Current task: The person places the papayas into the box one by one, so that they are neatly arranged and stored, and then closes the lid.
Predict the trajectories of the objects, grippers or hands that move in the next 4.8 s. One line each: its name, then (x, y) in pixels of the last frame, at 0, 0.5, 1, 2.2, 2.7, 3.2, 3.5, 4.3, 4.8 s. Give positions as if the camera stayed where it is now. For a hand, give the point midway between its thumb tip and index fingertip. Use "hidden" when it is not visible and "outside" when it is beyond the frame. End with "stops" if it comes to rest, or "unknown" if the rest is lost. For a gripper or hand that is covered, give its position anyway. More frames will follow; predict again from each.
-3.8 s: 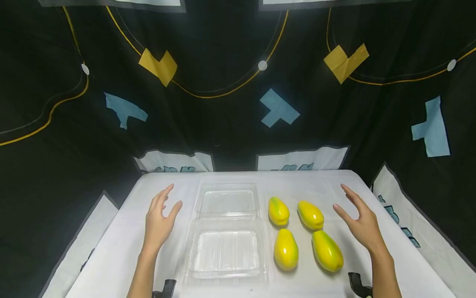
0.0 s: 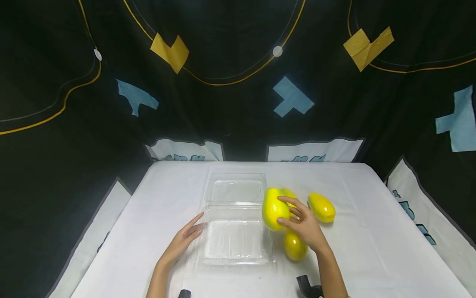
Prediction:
yellow-green papaya: (275, 209) (237, 217) (221, 224) (215, 224) (216, 228) stops
right hand: (272, 208) (233, 215) (214, 220) (206, 225) (206, 227) (206, 227) (206, 226) (208, 223) (226, 212)

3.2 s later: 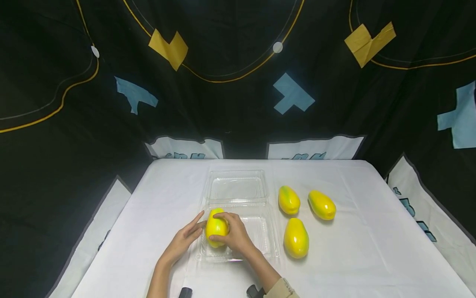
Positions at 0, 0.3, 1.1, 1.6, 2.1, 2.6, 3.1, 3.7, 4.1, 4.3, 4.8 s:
yellow-green papaya: (296, 238) (296, 238) (296, 238) (296, 238) (296, 238) (296, 238) (296, 238) (297, 237) (297, 236) (298, 235) (298, 220)
right hand: (207, 226) (207, 225) (208, 221) (226, 211) (279, 200) (292, 210) (293, 220) (289, 226) (290, 227) (292, 226) (295, 214)

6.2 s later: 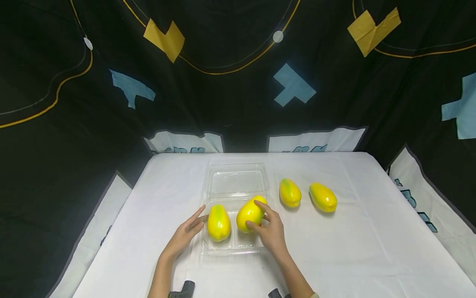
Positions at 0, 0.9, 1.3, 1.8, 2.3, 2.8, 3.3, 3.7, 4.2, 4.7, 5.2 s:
yellow-green papaya: (251, 214) (249, 218) (246, 220) (244, 220) (243, 219) (244, 221) (248, 220) stops
right hand: (245, 211) (243, 213) (239, 215) (237, 215) (237, 213) (236, 211) (249, 201) (275, 183) (282, 179) (284, 184) (284, 186)

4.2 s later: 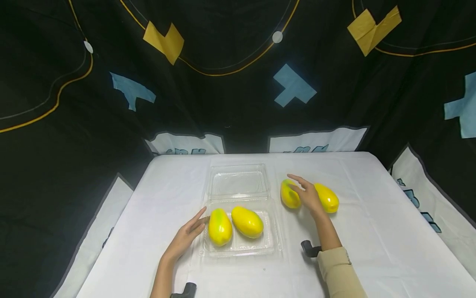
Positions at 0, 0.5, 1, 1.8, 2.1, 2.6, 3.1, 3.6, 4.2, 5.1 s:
yellow-green papaya: (291, 194) (293, 193) (293, 194) (293, 195) (291, 193) (275, 194) (262, 206) (242, 215) (217, 228) (220, 232)
right hand: (283, 180) (285, 185) (285, 187) (287, 189) (285, 187) (270, 191) (257, 202) (238, 211) (213, 226) (212, 228)

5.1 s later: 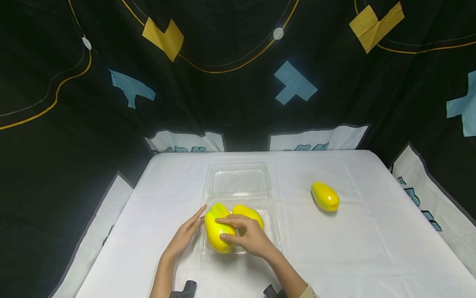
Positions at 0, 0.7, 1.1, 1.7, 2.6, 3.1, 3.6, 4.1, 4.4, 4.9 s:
yellow-green papaya: (220, 231) (224, 235) (225, 235) (232, 231) (232, 229) (226, 232) (217, 234) (214, 235) (215, 236) (222, 233)
right hand: (213, 226) (218, 233) (218, 232) (227, 226) (227, 224) (222, 226) (212, 226) (209, 228) (207, 228) (214, 225)

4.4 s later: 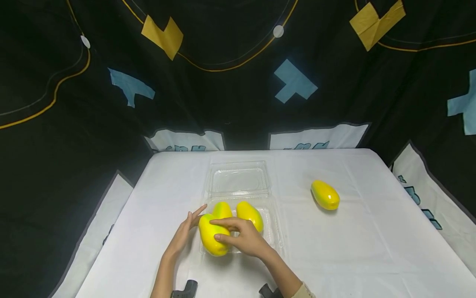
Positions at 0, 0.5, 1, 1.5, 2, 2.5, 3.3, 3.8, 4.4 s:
yellow-green papaya: (215, 235) (222, 232) (228, 230) stops
right hand: (207, 227) (214, 224) (219, 226) (222, 225) (224, 222) (224, 220) (225, 216) (221, 196) (216, 193)

